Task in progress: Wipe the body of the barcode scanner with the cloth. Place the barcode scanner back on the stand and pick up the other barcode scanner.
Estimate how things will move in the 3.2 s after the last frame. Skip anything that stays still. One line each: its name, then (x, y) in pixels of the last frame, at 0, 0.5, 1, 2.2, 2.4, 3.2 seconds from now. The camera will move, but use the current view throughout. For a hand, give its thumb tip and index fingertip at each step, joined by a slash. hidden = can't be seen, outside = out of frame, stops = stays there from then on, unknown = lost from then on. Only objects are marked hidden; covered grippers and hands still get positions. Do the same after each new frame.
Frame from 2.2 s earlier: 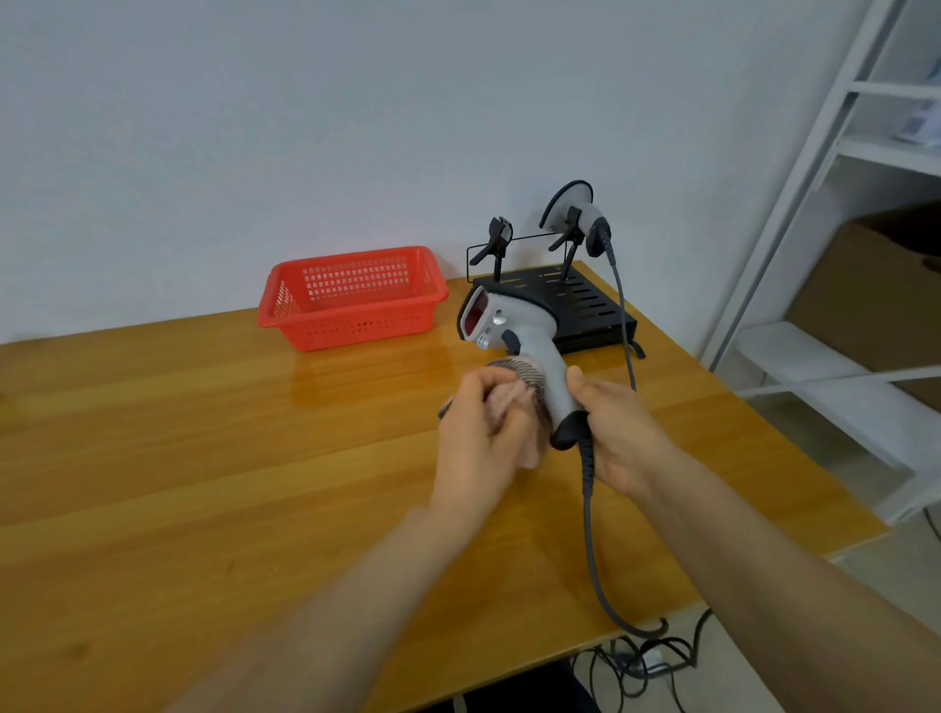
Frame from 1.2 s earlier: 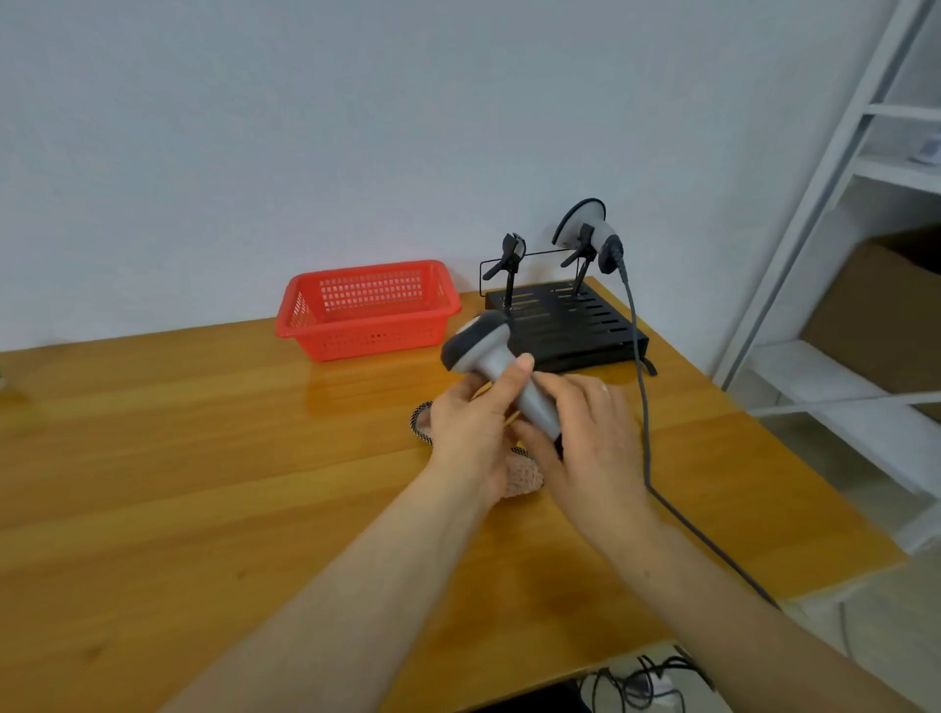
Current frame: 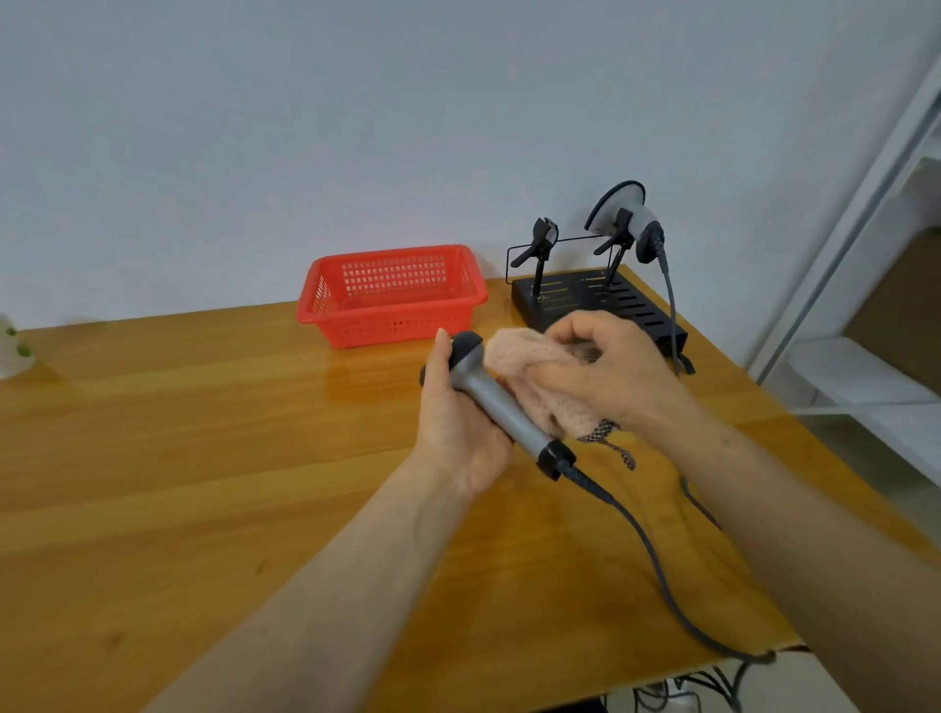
grey and black barcode scanner: (490, 391) (487, 389) (500, 385) (647, 136) (604, 128) (549, 196)
pink cloth with checkered trim: (547, 385) (575, 453) (565, 397) (605, 438) stops
left hand: (453, 325)/(530, 349) (454, 331)/(500, 350) (462, 329)/(515, 343) (508, 213)/(544, 233) (507, 223)/(526, 234) (519, 238)/(537, 254)
right hand: (522, 368)/(532, 347) (539, 440)/(540, 432) (547, 344)/(530, 321) (660, 184)/(654, 207) (616, 157)/(611, 183) (559, 224)/(568, 231)

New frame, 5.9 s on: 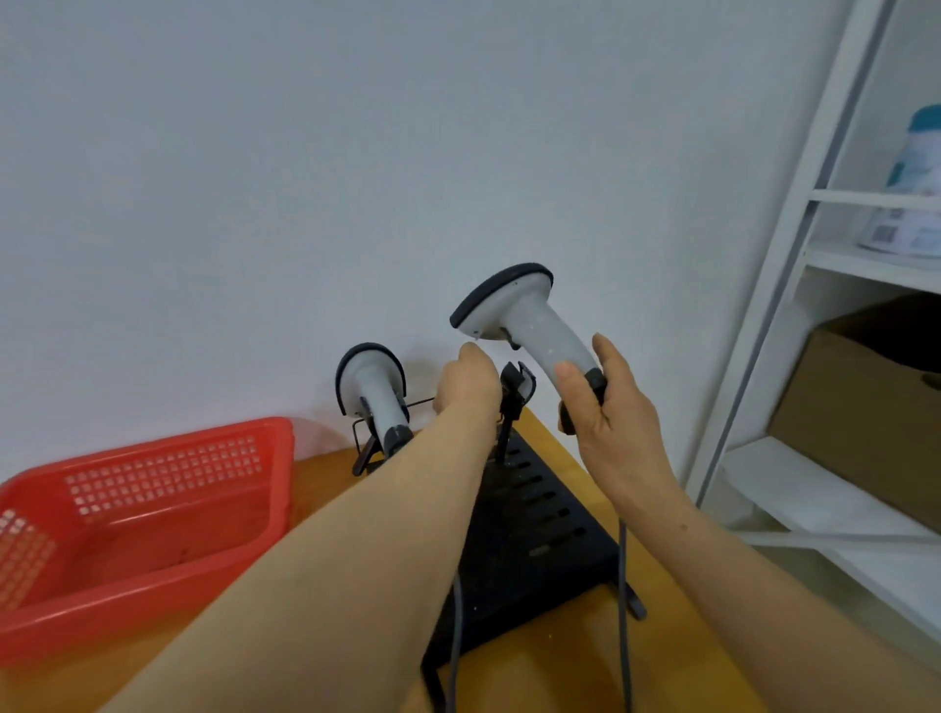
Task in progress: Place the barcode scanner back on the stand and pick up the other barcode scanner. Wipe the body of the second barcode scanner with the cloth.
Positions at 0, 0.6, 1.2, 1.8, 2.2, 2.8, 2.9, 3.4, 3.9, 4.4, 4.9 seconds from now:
grey and black barcode scanner: (532, 326) (416, 476) hidden hidden hidden hidden hidden hidden hidden hidden outside
left hand: (467, 350)/(482, 360) (181, 316)/(344, 311) unknown
right hand: (561, 361)/(593, 322) outside/(532, 516) unknown

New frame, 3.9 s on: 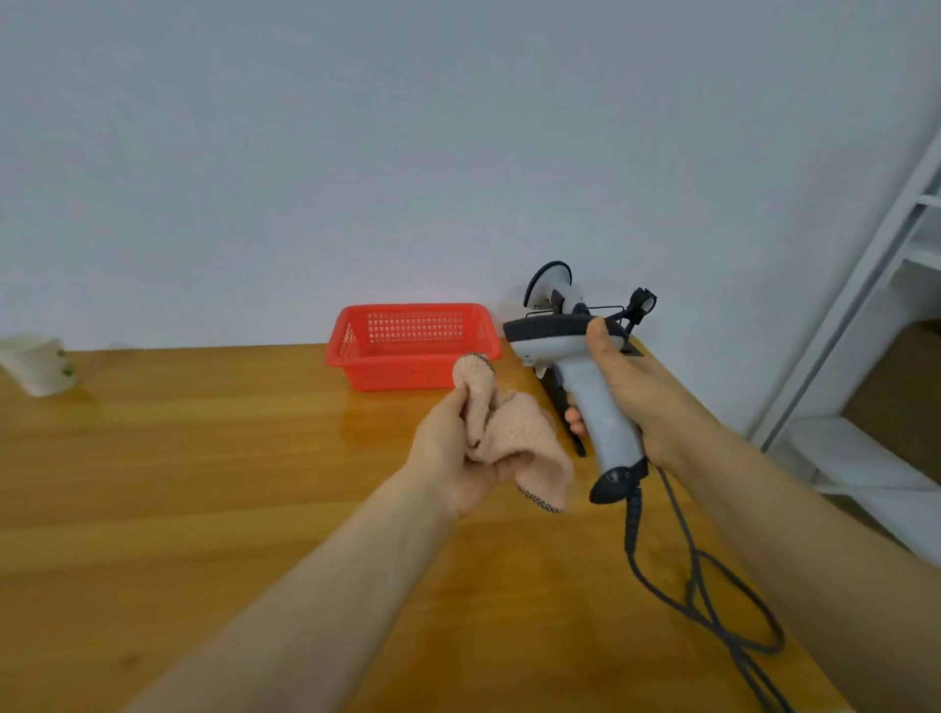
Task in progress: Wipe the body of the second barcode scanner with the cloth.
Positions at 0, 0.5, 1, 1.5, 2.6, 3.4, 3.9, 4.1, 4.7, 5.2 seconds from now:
grey and black barcode scanner: (585, 382) (571, 391) (568, 375) (571, 365) (569, 340) (554, 337) (535, 342) (549, 336) (559, 329) (542, 338)
pink cloth with checkered trim: (515, 434) (539, 385) (524, 357) (529, 426) (529, 431) (518, 469) (541, 477) (505, 480) (512, 475) (529, 480)
left hand: (471, 384)/(511, 386) (545, 369)/(562, 363) (524, 349)/(549, 358) (544, 384)/(551, 383) (530, 422)/(549, 420) (485, 413)/(510, 422) (512, 446)/(511, 435) (498, 445)/(520, 461) (505, 441)/(535, 462) (503, 405)/(536, 438)
right hand: (581, 322)/(557, 384) (552, 323)/(545, 358) (568, 298)/(545, 336) (590, 288)/(556, 339) (590, 251)/(561, 309) (581, 257)/(547, 312) (546, 268)/(541, 312) (571, 262)/(544, 310) (597, 255)/(544, 323) (569, 261)/(531, 314)

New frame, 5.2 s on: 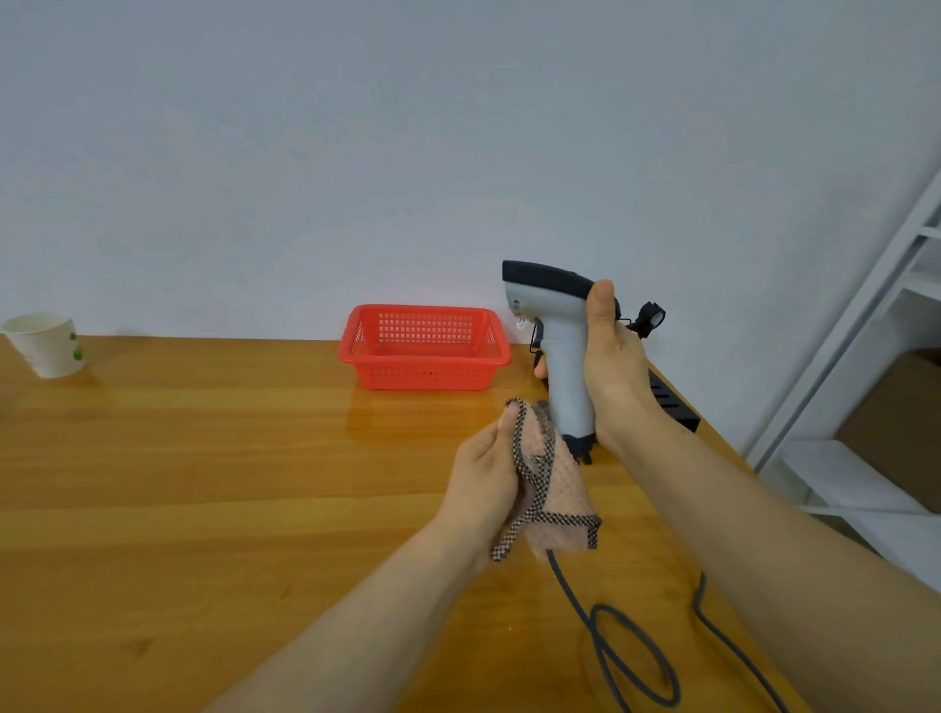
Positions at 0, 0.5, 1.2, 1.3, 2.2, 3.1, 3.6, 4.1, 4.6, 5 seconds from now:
grey and black barcode scanner: (565, 345) (554, 339) (535, 352) (546, 349) (448, 407) (434, 426) (458, 430) (479, 424) (478, 432) (487, 430)
pink cloth with checkered trim: (547, 482) (554, 477) (542, 462) (551, 486) (462, 551) (496, 450) (497, 441) (504, 417) (539, 474) (540, 453)
left hand: (523, 409)/(554, 442) (539, 380)/(539, 441) (525, 365)/(526, 418) (537, 403)/(531, 455) (449, 384)/(459, 378) (432, 400)/(440, 402) (461, 403)/(471, 413) (476, 410)/(493, 402) (462, 414)/(478, 411) (472, 412)/(488, 408)
right hand: (600, 272)/(552, 322) (583, 269)/(546, 318) (558, 287)/(529, 321) (571, 275)/(536, 315) (497, 330)/(456, 348) (500, 434)/(492, 399) (500, 426)/(490, 425) (498, 395)/(501, 394) (516, 411)/(518, 415) (532, 400)/(530, 408)

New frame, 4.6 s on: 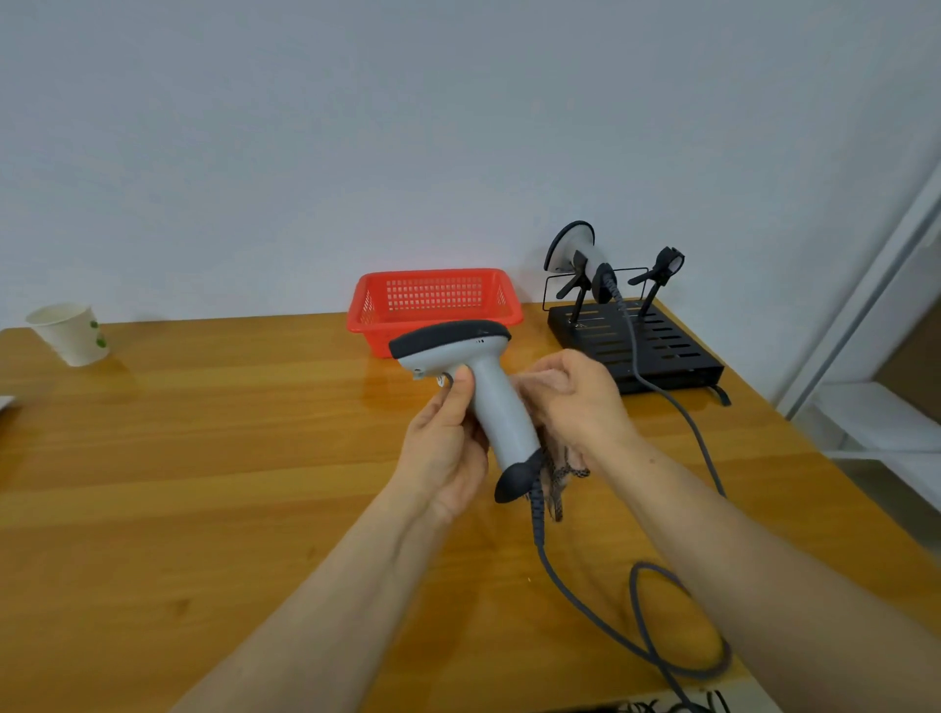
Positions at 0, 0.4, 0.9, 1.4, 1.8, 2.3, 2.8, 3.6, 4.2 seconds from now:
grey and black barcode scanner: (487, 390) (496, 387) (499, 396) (506, 394) (508, 392) (498, 385) (500, 387) (504, 331) (495, 352)
pink cloth with checkered trim: (547, 426) (546, 404) (540, 368) (547, 371) (546, 366) (508, 342) (550, 384) (559, 490) (549, 422)
left hand: (468, 372)/(486, 369) (478, 369)/(496, 365) (487, 377)/(500, 362) (494, 375)/(507, 361) (494, 373)/(509, 358) (491, 374)/(504, 355) (482, 369)/(500, 363) (477, 319)/(509, 322) (495, 313)/(510, 327)
right hand: (524, 367)/(527, 371) (540, 353)/(540, 362) (533, 321)/(539, 329) (552, 311)/(555, 318) (547, 303)/(545, 311) (514, 310)/(513, 334) (552, 304)/(545, 323) (549, 389)/(541, 409) (502, 452)/(534, 403)

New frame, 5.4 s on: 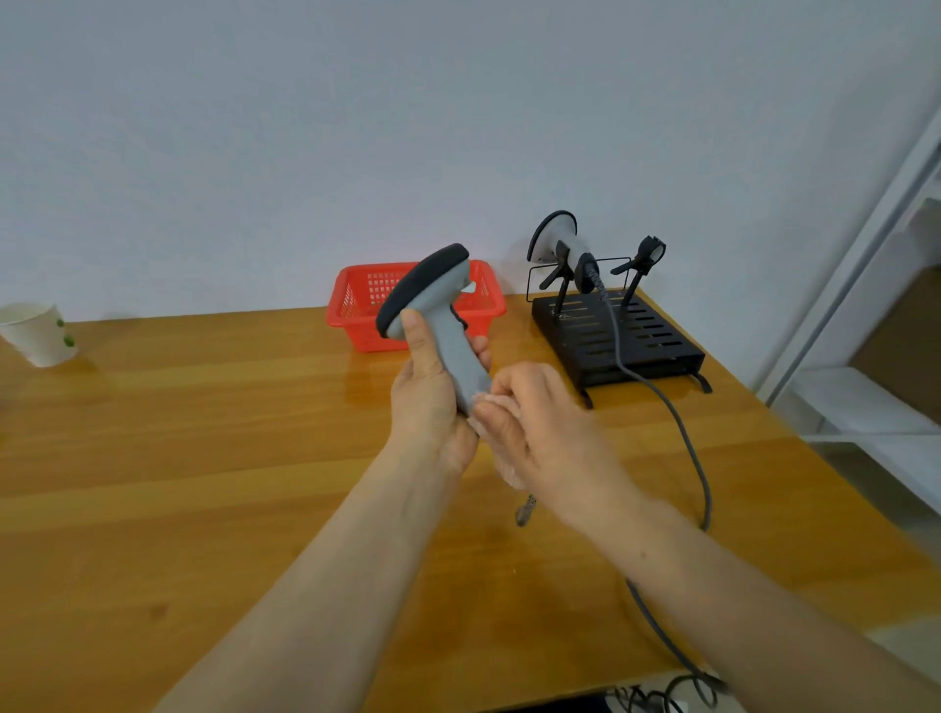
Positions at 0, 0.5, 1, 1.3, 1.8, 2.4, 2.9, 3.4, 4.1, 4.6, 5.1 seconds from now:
grey and black barcode scanner: (444, 326) (437, 326) (436, 331) (430, 344) (432, 350) (435, 349) (465, 358) (451, 367) (450, 371) (455, 383) (459, 369)
pink cloth with checkered trim: (501, 434) (507, 445) (506, 445) (549, 446) (550, 463) (541, 477) (478, 362) (555, 465) (512, 465) (534, 473) (500, 406)
left hand: (411, 307)/(466, 325) (405, 306)/(459, 324) (400, 309)/(457, 323) (392, 323)/(452, 333) (393, 326)/(454, 338) (395, 333)/(462, 339) (445, 342)/(506, 353) (414, 341)/(472, 361) (406, 350)/(465, 378) (421, 360)/(467, 380) (435, 348)/(474, 372)
right hand: (474, 399)/(488, 394) (472, 392)/(496, 386) (479, 373)/(493, 381) (532, 350)/(531, 361) (511, 422)/(521, 410) (512, 391)/(516, 395) (461, 340)/(455, 329) (516, 426)/(509, 418) (475, 452)/(476, 434) (494, 452)/(508, 440) (472, 382)/(474, 365)

